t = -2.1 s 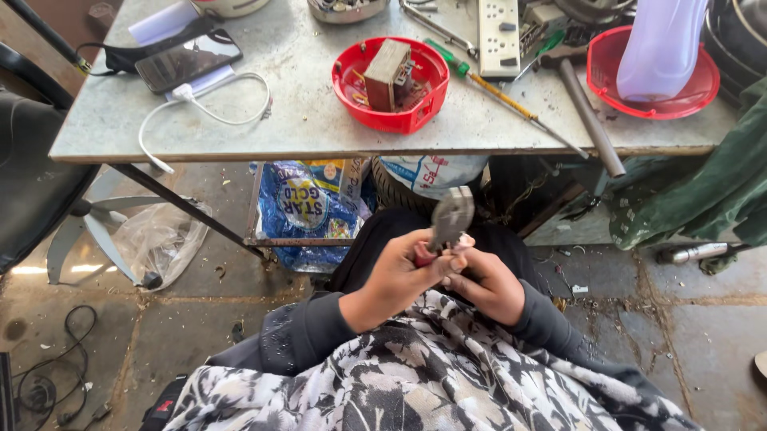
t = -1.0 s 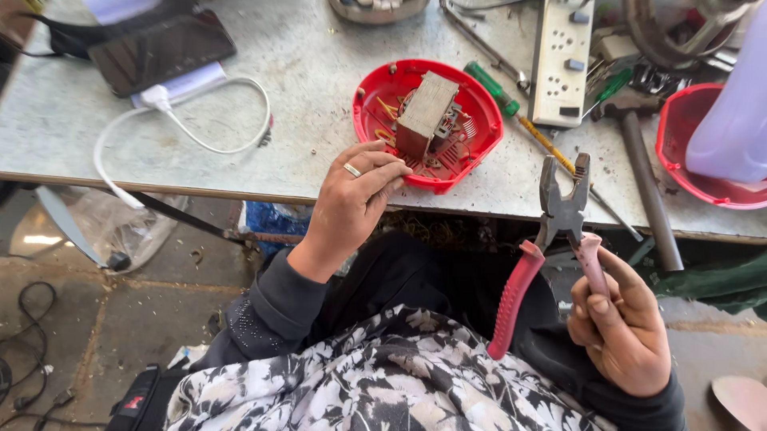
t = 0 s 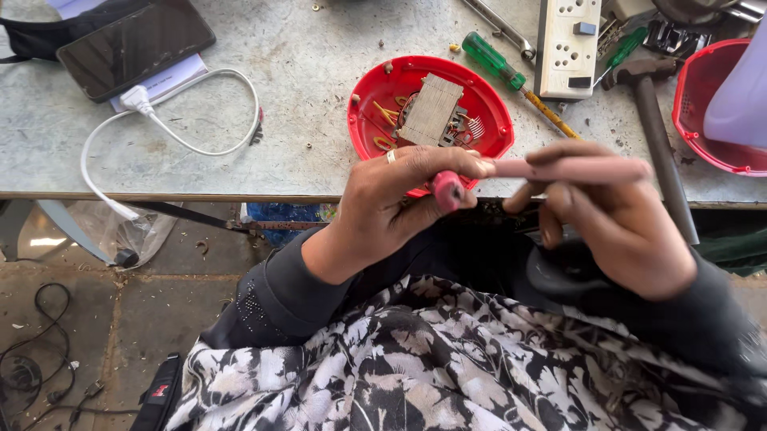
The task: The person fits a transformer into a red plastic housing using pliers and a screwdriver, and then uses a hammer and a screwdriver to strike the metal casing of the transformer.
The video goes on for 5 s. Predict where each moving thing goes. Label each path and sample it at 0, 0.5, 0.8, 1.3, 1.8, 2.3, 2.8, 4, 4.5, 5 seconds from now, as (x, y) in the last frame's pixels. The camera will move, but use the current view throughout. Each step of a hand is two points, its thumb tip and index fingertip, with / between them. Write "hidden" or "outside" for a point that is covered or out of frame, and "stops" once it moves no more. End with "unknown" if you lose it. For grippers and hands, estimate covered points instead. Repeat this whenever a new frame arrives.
pink-handled pliers: (503, 175) (495, 139) (498, 129) (495, 113) (517, 109) (569, 109) (557, 156) (568, 119) (637, 166) (606, 153)
left hand: (465, 198)/(476, 168) (474, 170)/(474, 150) (489, 146)/(495, 82) (520, 119)/(556, 73) (592, 148)/(555, 43) (590, 175)/(571, 54) (573, 212)/(616, 104) (581, 189)/(557, 58) (581, 220)/(555, 97) (547, 158)/(558, 109)
right hand: (553, 192)/(532, 165) (533, 137)/(524, 128) (518, 136)/(512, 126) (509, 138)/(503, 121) (466, 164)/(509, 83) (487, 130)/(524, 60) (473, 127)/(505, 68) (500, 110)/(529, 59) (552, 104)/(583, 56) (574, 100)/(605, 56)

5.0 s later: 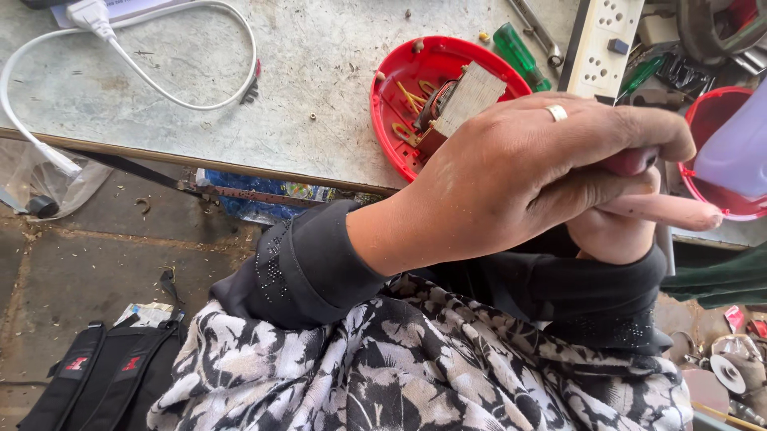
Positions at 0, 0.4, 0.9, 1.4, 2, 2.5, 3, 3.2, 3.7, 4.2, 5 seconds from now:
pink-handled pliers: (647, 189) (685, 201) (570, 141) (574, 165) stops
left hand: (622, 196)/(664, 153) (484, 169)/(467, 180) (460, 165)/(459, 150) (456, 170)/(446, 159) (452, 178)/(457, 158) (448, 182)/(448, 154) (454, 177)/(455, 152) (450, 165)/(450, 153) (446, 163)/(464, 156) (445, 165)/(447, 154) (457, 162)/(452, 151)
right hand: (609, 124)/(645, 86) (685, 218)/(726, 180) (539, 135)/(579, 90) (510, 152)/(548, 116) (517, 147)/(540, 124) (518, 145)/(541, 124) (519, 142)/(539, 119) (517, 141)/(538, 118) stops

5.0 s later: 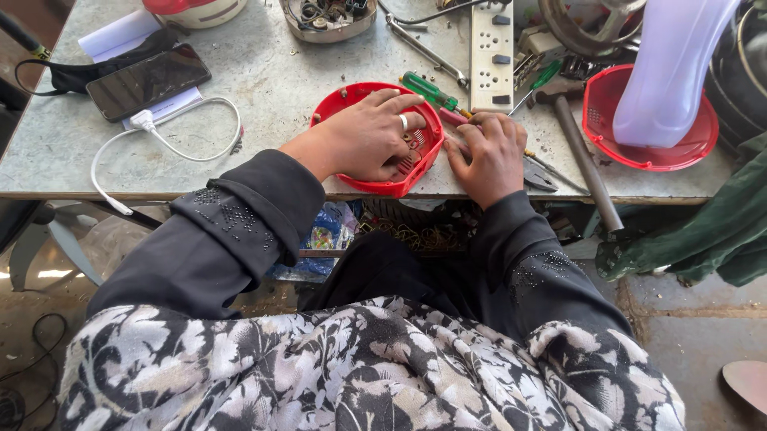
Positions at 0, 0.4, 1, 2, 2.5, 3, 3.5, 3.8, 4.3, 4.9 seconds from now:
left hand: (398, 170)/(392, 163) (395, 174)/(399, 167) (391, 176)/(396, 169) (406, 178)/(412, 174) (399, 173)/(420, 166) (400, 170)/(414, 162) (401, 180)/(406, 170) (397, 180)/(392, 169) (392, 173)/(397, 165) (391, 173)/(391, 161)
right hand: (449, 147)/(460, 128) (448, 145)/(460, 130) (449, 148)/(460, 133) (460, 150)/(468, 137) (457, 146)/(467, 131) (456, 145)/(468, 130) (462, 151)/(467, 135) (465, 158)/(465, 139) (472, 170)/(469, 145) (458, 157)/(463, 135)

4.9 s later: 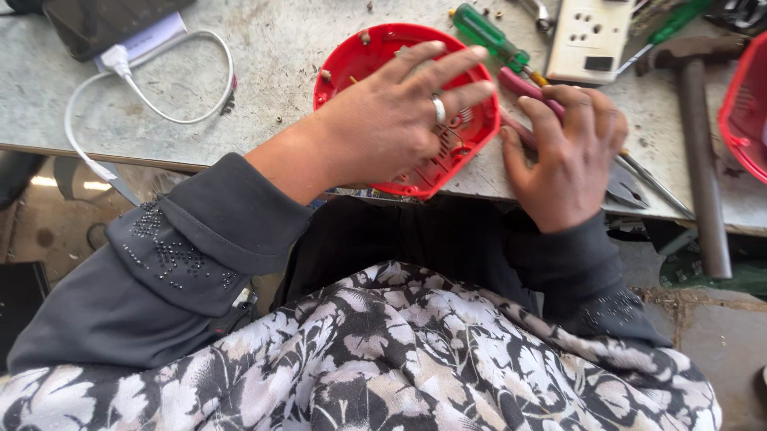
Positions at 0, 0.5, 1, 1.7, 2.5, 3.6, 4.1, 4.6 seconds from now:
red plastic housing: (407, 110) (407, 110) (407, 110) (407, 110) (407, 110) (407, 110) (407, 110) (400, 136)
metal transformer: (413, 65) (413, 65) (413, 65) (413, 65) (413, 65) (413, 65) (413, 65) (391, 118)
left hand: (419, 155)/(421, 137) (410, 155)/(416, 145) (402, 151)/(399, 142) (398, 159)/(381, 148) (395, 162)/(378, 150) (371, 129)/(385, 100) (400, 209)/(399, 160) (419, 215)/(417, 185)
right hand: (513, 137)/(526, 108) (508, 127)/(523, 105) (494, 130)/(510, 111) (492, 141)/(507, 116) (490, 145)/(505, 118) (493, 146)/(503, 122) (493, 186)/(497, 167) (465, 225)/(466, 204)

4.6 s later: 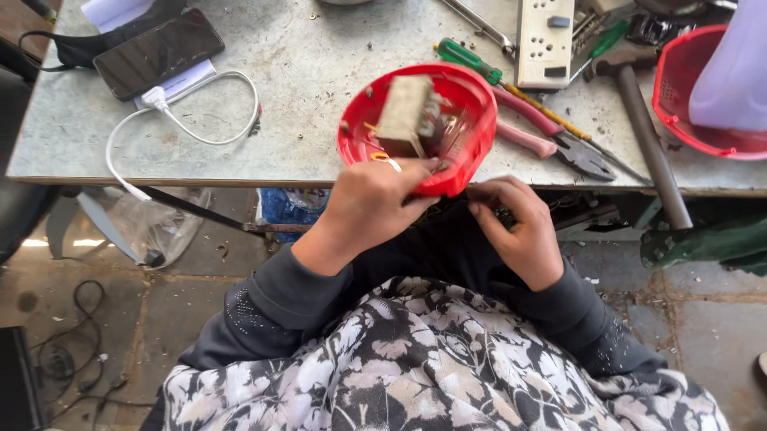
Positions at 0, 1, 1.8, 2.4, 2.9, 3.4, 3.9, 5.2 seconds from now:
red plastic housing: (417, 129) (353, 123) (342, 136) (339, 136) (354, 125) (382, 82) (369, 96) (321, 111)
metal transformer: (410, 115) (347, 117) (334, 133) (328, 135) (324, 155) hidden hidden hidden
left hand: (436, 197)/(434, 170) (378, 194)/(366, 165) (391, 214)/(362, 160) (382, 220)/(363, 173) (431, 210)/(412, 152) (394, 109)/(379, 82) (382, 104)/(365, 83) (328, 162)/(328, 100)
right hand: (474, 207)/(473, 188) (392, 154)/(396, 142) (389, 164)/(388, 149) (380, 171)/(383, 152) (373, 187)/(415, 100) (423, 98)/(429, 51) (377, 140)/(417, 56) (319, 186)/(369, 92)

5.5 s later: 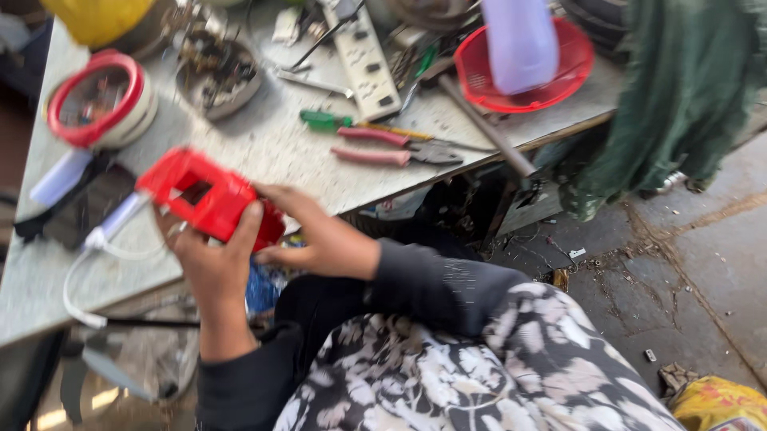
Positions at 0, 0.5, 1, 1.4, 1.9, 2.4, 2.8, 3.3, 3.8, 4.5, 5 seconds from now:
red plastic housing: (213, 201) (196, 186) (208, 177) (188, 183) (199, 178) (203, 177) (194, 180) (198, 184) (198, 181) (196, 182) (206, 178)
pink-handled pliers: (398, 148) (398, 148) (398, 148) (367, 140) (286, 155) stops
long screwdriver with green handle and yellow shaft: (393, 131) (393, 131) (393, 131) (393, 131) (403, 122) (450, 78) (410, 150) (431, 219) (391, 226) (388, 222) (403, 201)
left hand: (257, 207)/(222, 188) (242, 200)/(203, 183) (258, 198)/(229, 184) (235, 199)/(205, 184) (245, 203)/(232, 197) (242, 205)/(230, 194) (232, 206)/(199, 181) (226, 215)/(209, 194) (220, 219)/(213, 199) (218, 226)/(203, 189) (232, 223)/(216, 192)

